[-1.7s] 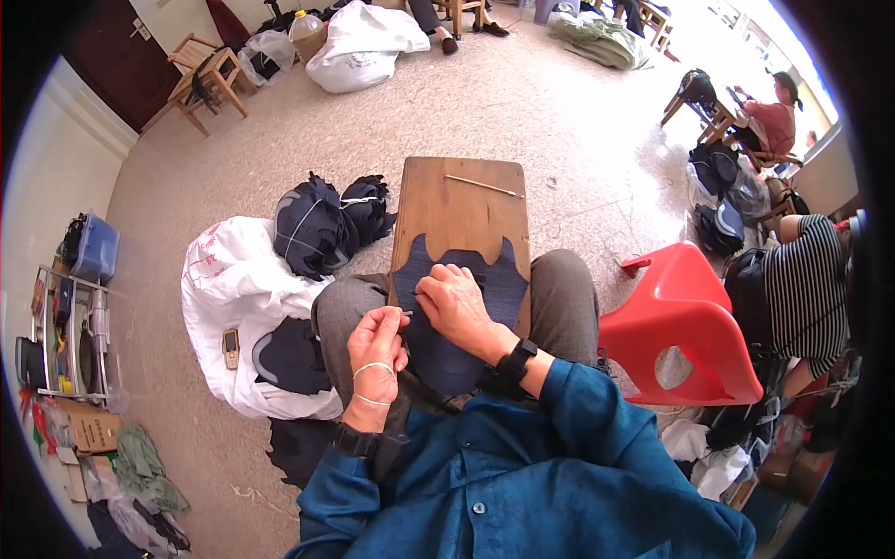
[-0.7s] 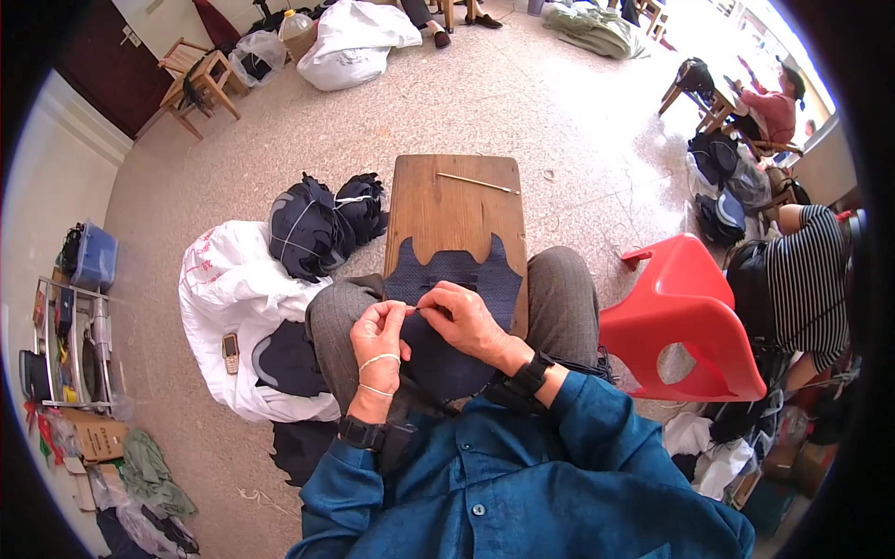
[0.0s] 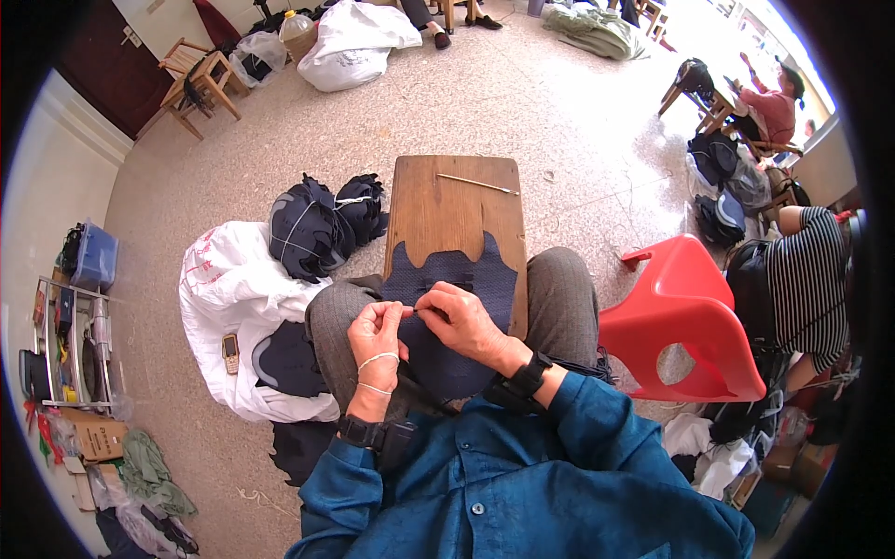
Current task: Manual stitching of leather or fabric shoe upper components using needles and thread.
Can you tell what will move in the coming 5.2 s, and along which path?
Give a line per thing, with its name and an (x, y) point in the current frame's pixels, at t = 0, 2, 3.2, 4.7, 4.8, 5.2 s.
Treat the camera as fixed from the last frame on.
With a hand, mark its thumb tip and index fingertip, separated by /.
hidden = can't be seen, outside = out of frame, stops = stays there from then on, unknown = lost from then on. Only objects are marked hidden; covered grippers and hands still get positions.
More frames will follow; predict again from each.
left hand: (397, 301)/(402, 306) (398, 301)/(400, 309) (409, 292)/(406, 294) (420, 289)/(415, 286) stops
right hand: (424, 312)/(422, 307) (418, 312)/(413, 296) (430, 299)/(428, 287) (475, 290)/(471, 282) (476, 289)/(471, 282) (475, 295)/(468, 289)

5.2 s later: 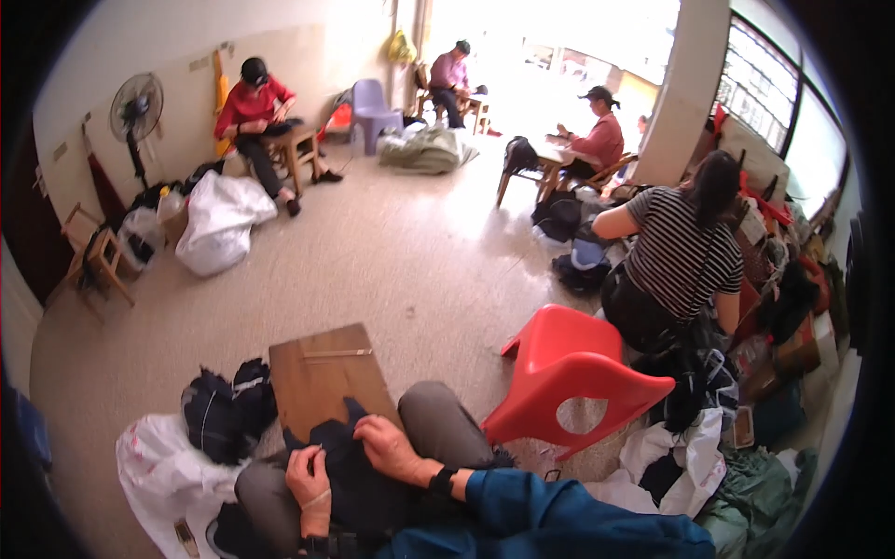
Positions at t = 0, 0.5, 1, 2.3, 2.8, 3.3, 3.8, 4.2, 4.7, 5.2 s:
right hand: (370, 437)/(361, 434) (373, 430)/(366, 428) (354, 449)/(340, 441) (357, 441)/(349, 438) (358, 442)/(349, 438) (357, 443)/(348, 439) (350, 454)/(342, 444) (358, 460)/(347, 448) (361, 454)/(348, 446) (363, 451)/(347, 448)

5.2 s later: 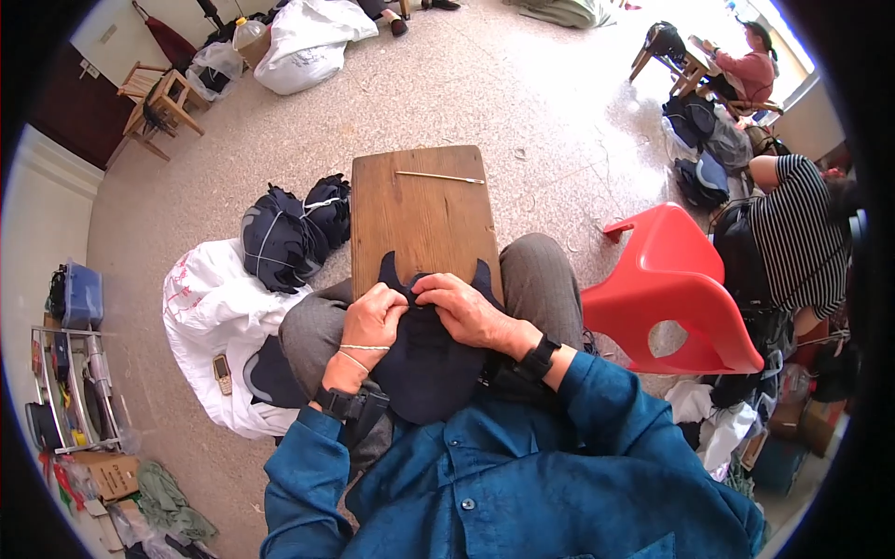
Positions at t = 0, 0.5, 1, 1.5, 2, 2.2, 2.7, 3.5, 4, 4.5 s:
navy fabric shoe upper with laces: (428, 340) (433, 339) (436, 343) (436, 343) (438, 339) (439, 339) (430, 323) (422, 300) (428, 303) (423, 290)
left hand: (403, 306)/(402, 304) (407, 306)/(404, 307) (414, 312)/(410, 311) (416, 309)/(412, 309) (416, 314)/(411, 312) (417, 311)/(412, 309) (414, 300)/(396, 294) (404, 346)/(420, 344) (391, 327)/(398, 319) (405, 309)/(398, 303)
right hand: (438, 308)/(421, 301) (434, 309)/(423, 295) (439, 303)/(439, 300) (434, 309)/(431, 302) (489, 305)/(482, 298) (480, 320)/(479, 316) (465, 343)/(463, 339) (429, 381)/(434, 374) (455, 340)/(450, 328) (469, 325)/(464, 314)

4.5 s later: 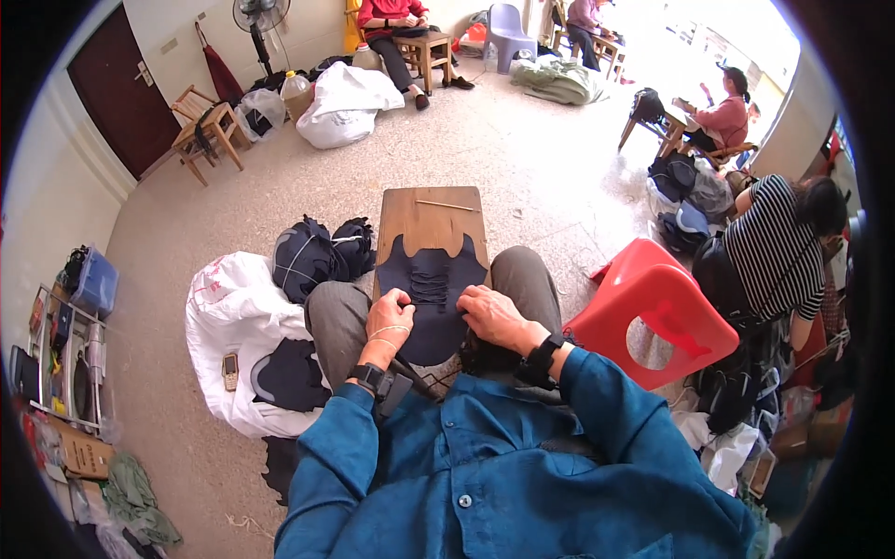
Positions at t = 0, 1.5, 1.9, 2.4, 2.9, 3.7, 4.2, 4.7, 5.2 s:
left hand: (414, 306)/(408, 302) (421, 306)/(411, 286) (420, 302)/(412, 285) (423, 278)/(418, 274) (422, 278)/(419, 274) (411, 274)/(411, 269) (413, 275)/(410, 273) stops
right hand: (466, 318)/(462, 308) (452, 290)/(453, 288) (455, 287)/(453, 286) (452, 272)/(452, 268) (448, 272)/(452, 270) (441, 269)/(442, 266) stops

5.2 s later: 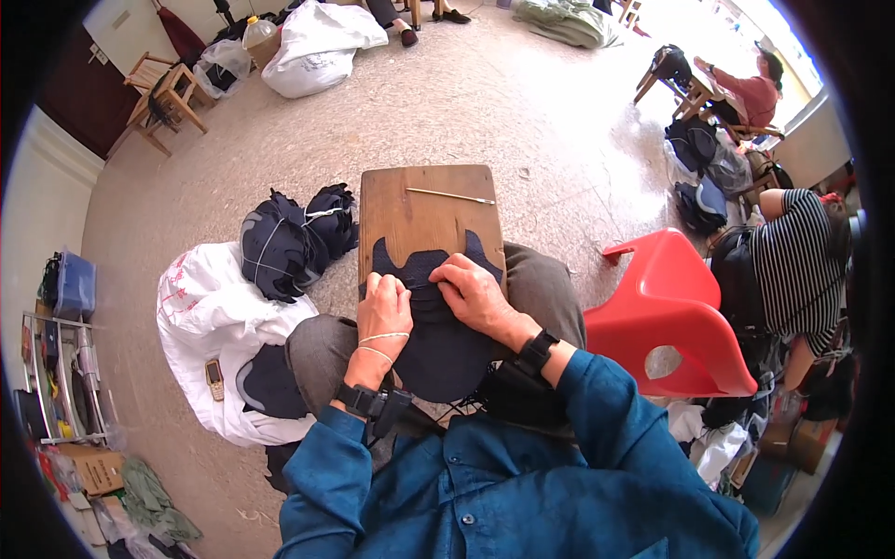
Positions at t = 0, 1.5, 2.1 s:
left hand: (408, 291)/(398, 292) (400, 302)/(398, 299) (418, 308)/(411, 305)
right hand: (441, 283)/(436, 279) (461, 281)/(455, 277) (460, 301)/(459, 295)

